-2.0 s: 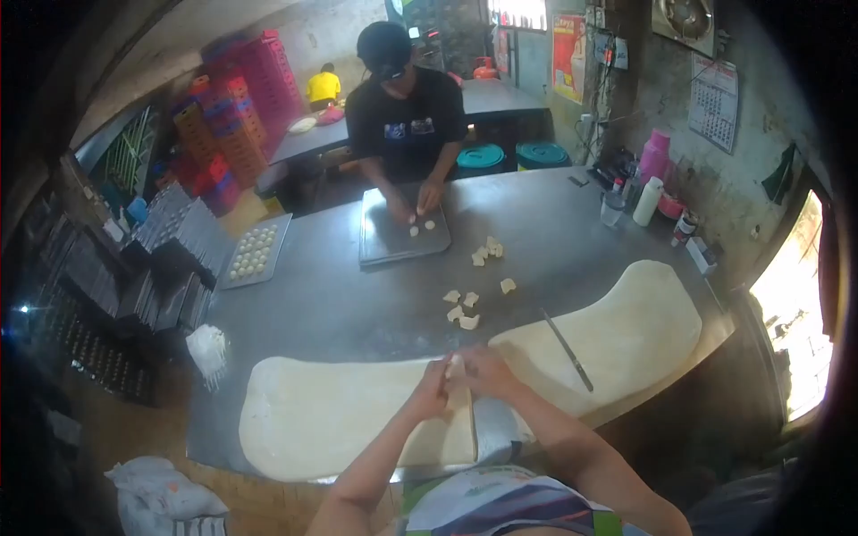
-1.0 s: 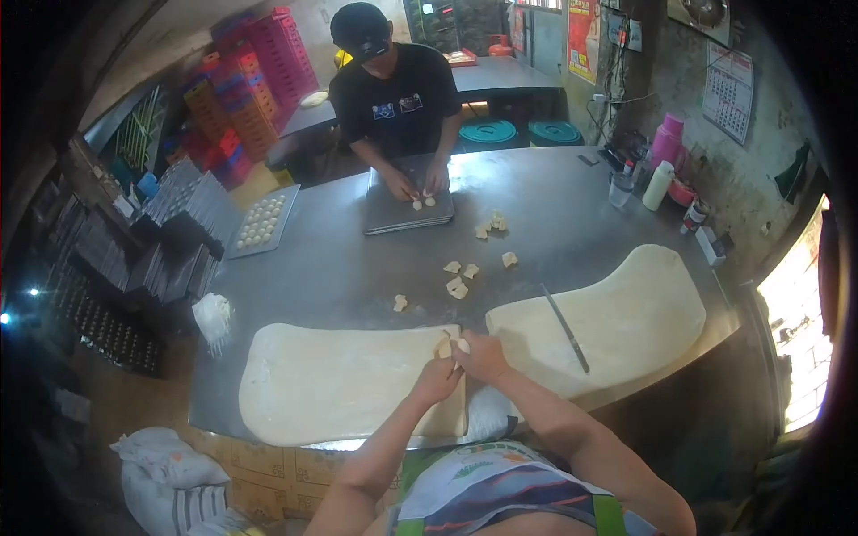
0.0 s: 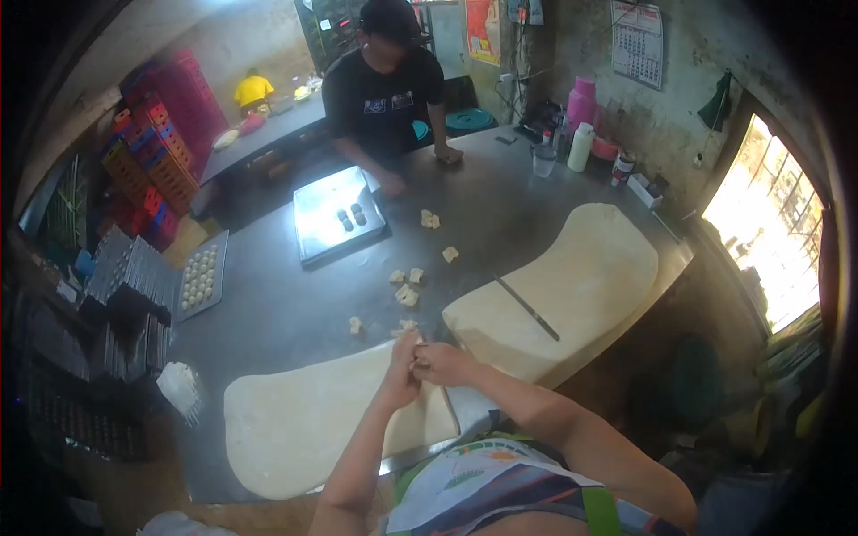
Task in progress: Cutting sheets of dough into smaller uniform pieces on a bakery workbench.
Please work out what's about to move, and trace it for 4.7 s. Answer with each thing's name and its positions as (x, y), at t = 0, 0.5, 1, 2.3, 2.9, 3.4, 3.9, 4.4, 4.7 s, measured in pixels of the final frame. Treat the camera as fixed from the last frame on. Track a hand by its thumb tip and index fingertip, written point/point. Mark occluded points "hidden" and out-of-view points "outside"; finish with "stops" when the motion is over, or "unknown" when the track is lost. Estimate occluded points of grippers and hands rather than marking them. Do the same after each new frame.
dough strip: (417, 364) (426, 370) (428, 378) (401, 361) (429, 382) (406, 354) (426, 360) (436, 358) (457, 363)
left hand: (419, 366)/(416, 333) (427, 368)/(429, 365) (431, 381)/(434, 376) (402, 363)/(398, 324) (433, 379)/(443, 375) (407, 359)/(413, 347) (433, 369)/(440, 352) (437, 367)/(444, 354) (456, 370)/(465, 354)
right hand: (414, 372)/(414, 360) (421, 352)/(426, 341) (422, 350)/(432, 342) (398, 372)/(393, 357) (428, 348)/(437, 338) (401, 361)/(402, 347) (432, 345)/(435, 324) (428, 357)/(435, 347) (448, 346)/(450, 331)

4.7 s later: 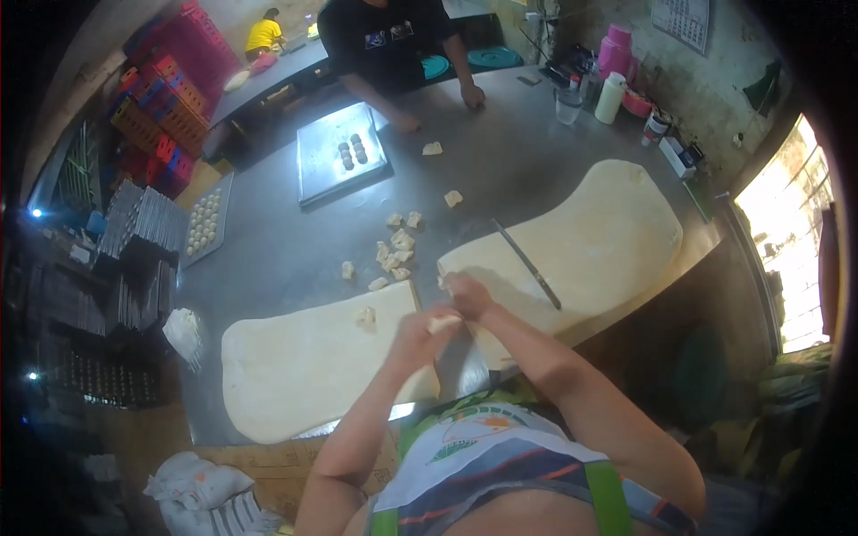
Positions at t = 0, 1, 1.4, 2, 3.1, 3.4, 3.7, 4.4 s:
long knife: (528, 265) (528, 265) (528, 265) (528, 265) (528, 265) (528, 265) (528, 265) (495, 308)
dough strip: (440, 323) (392, 289) (400, 309) hidden hidden hidden hidden hidden
bunch of dough pieces: (397, 249) (397, 249) (397, 249) (405, 255) (430, 158) stops
small handful of dough pieces: hidden hidden hidden (388, 319) (379, 311) (434, 196) (441, 190) (441, 190)
left hand: (438, 331)/(449, 314) (391, 306)/(394, 273) (398, 324)/(406, 320) (389, 264)/(393, 265) (380, 286)/(382, 287) (403, 196)/(413, 192) (409, 271)/(408, 271) (433, 273)/(428, 265)
right hand: (438, 301)/(442, 285) (386, 299)/(386, 275) (394, 305)/(401, 292) (416, 280)/(426, 241) (381, 344)/(381, 341) (424, 232)/(436, 202) (515, 284)/(521, 267) (517, 337)/(516, 331)

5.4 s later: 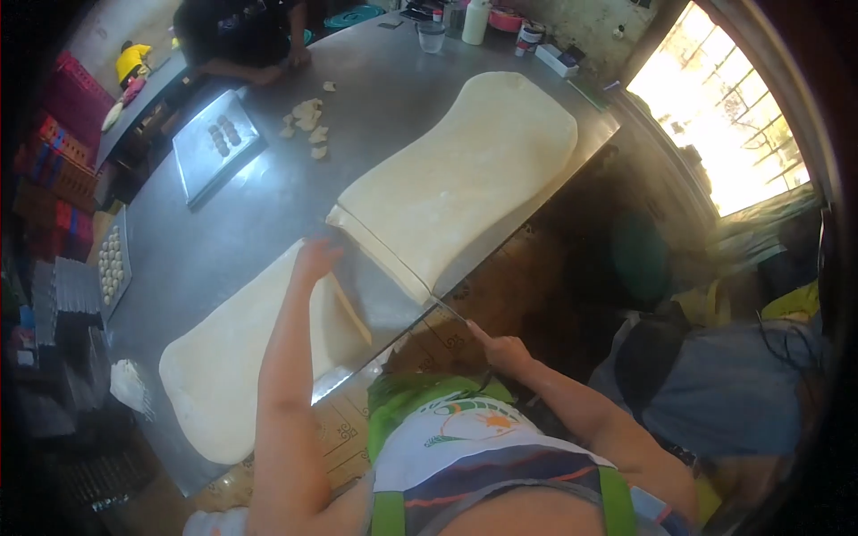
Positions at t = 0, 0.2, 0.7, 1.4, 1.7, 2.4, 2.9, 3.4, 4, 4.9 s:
long knife: (453, 312) (453, 308) (381, 212) (464, 284) (393, 198) (476, 295) (404, 190) (456, 247) (437, 197) (493, 285)
left hand: (338, 250)/(327, 241) (335, 295)/(328, 278) (323, 341)/(323, 326) (377, 346)/(371, 328) (344, 352)/(340, 336) (410, 333)/(406, 312) (348, 343)/(348, 335) (394, 322)/(392, 309) (381, 341)/(378, 329) (419, 342)/(416, 329)
right hand: (489, 350)/(472, 321) (493, 353)/(475, 323) (392, 218)/(379, 198) (489, 321)/(477, 290) (406, 211)/(392, 189) (510, 334)/(495, 306) (427, 211)/(410, 188) (483, 279)/(467, 253) (462, 230)/(448, 203) (523, 326)/(514, 300)

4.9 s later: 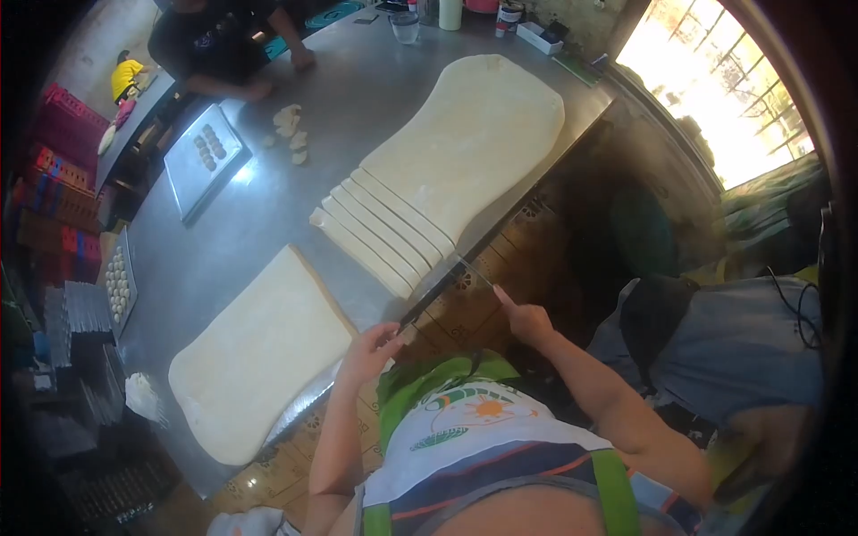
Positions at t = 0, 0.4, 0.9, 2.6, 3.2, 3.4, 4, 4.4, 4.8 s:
long knife: (477, 275) (443, 192) (432, 178) stops
dough strip: (361, 252) (361, 252) (361, 252) (279, 240) (312, 310) (302, 299) (297, 309) (306, 304) (316, 310)
left hand: (400, 342)/(397, 328) (363, 330)/(365, 323) (366, 176)/(365, 175) (249, 285)/(241, 280) (251, 322)/(249, 317) (285, 335)/(266, 306) (291, 317)/(293, 305) (303, 310)/(309, 292) (322, 325)/(318, 296)
right hand: (513, 315)/(500, 289) (456, 220)/(464, 193) (454, 298)/(455, 276) (313, 219)/(312, 207) (367, 283)/(370, 271) (322, 294)/(318, 278) (279, 320)/(266, 303) (280, 317)/(280, 300) (333, 289)/(335, 274)

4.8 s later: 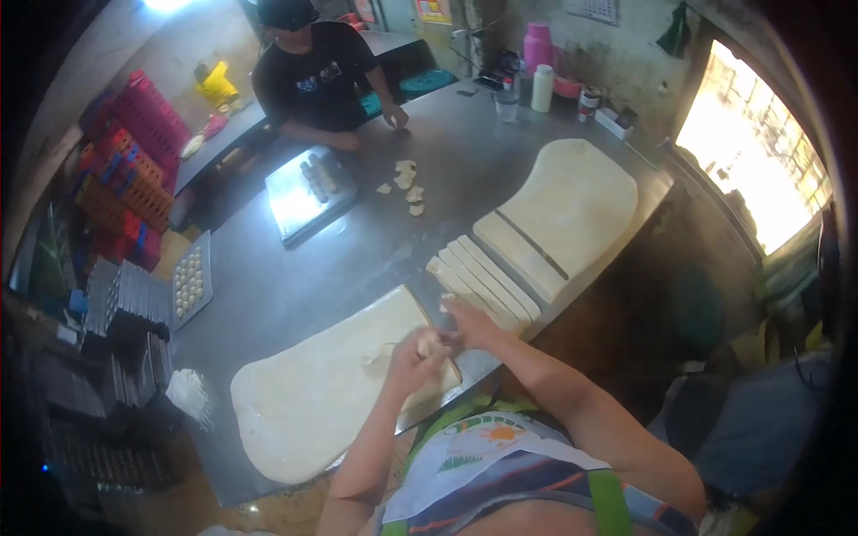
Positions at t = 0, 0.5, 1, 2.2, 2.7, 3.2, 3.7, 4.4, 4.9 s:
dough strip: (418, 348) (400, 352) (398, 340) (410, 339) (415, 332) (409, 348) (425, 328) (430, 347) (408, 329)
left hand: (433, 359)/(434, 332) (430, 356)/(436, 345) (424, 340)/(424, 316) (422, 340)/(423, 309) (420, 344)/(419, 311) (420, 345)/(424, 331) (428, 346)/(431, 334) (431, 352)/(436, 345) (411, 339)/(413, 323)
right hand: (439, 331)/(443, 317) (435, 331)/(440, 322) (408, 336)/(413, 328) (411, 340)/(411, 325) (425, 329)/(428, 315) (429, 319)/(438, 310) (420, 326)/(425, 313) (429, 326)/(445, 319) (398, 334)/(404, 327)

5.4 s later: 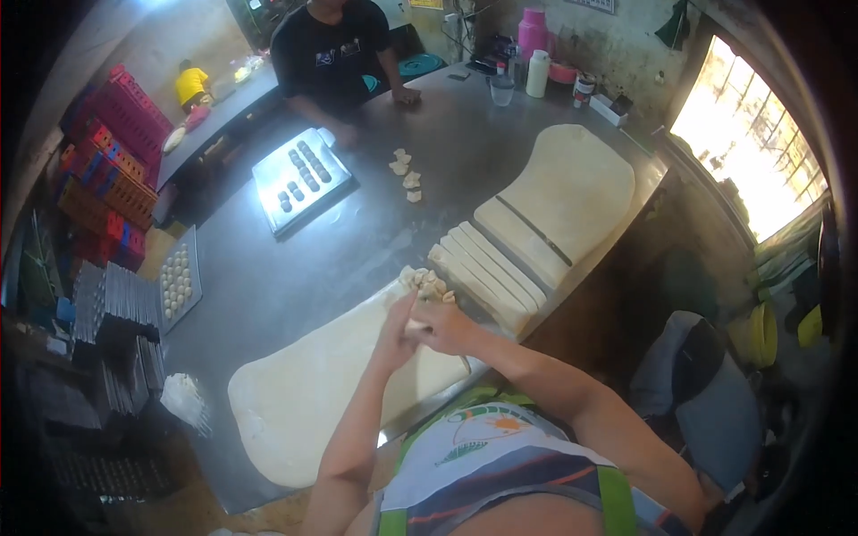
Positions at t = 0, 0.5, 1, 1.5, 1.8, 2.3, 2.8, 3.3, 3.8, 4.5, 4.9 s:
dough strip: (414, 327) (411, 322) (455, 342) (449, 322) (429, 311) hidden hidden hidden hidden hidden hidden
dough strip: (473, 287) (473, 287) (473, 287) (473, 287) (473, 287) (473, 287) (473, 287) (473, 287) (465, 286) (503, 297) (446, 330)
bunch of dough pieces: (425, 283) (425, 283) (425, 283) (425, 283) (425, 283) (425, 283) (404, 258) (400, 180) stops
small dough piece: hidden hidden hidden hidden hidden hidden hidden (400, 269) (392, 236) stops
left hand: (411, 328)/(413, 295) (419, 338)/(413, 306) (452, 337)/(453, 327) (449, 334)/(451, 325) (439, 325)/(434, 300) (446, 333)/(450, 323) (413, 259)/(410, 234) (406, 313)/(420, 307) (406, 326)/(407, 314) (442, 327)/(438, 305) (438, 352)/(432, 318)
right hand: (413, 335)/(410, 317) (424, 325)/(428, 308) (449, 310)/(454, 299) (441, 313)/(443, 304) (440, 327)/(438, 309) (451, 312)/(457, 299) (420, 265)/(412, 238) (397, 283)/(400, 284) (432, 269)/(431, 262) (545, 270)/(549, 254) (478, 328)/(474, 319)

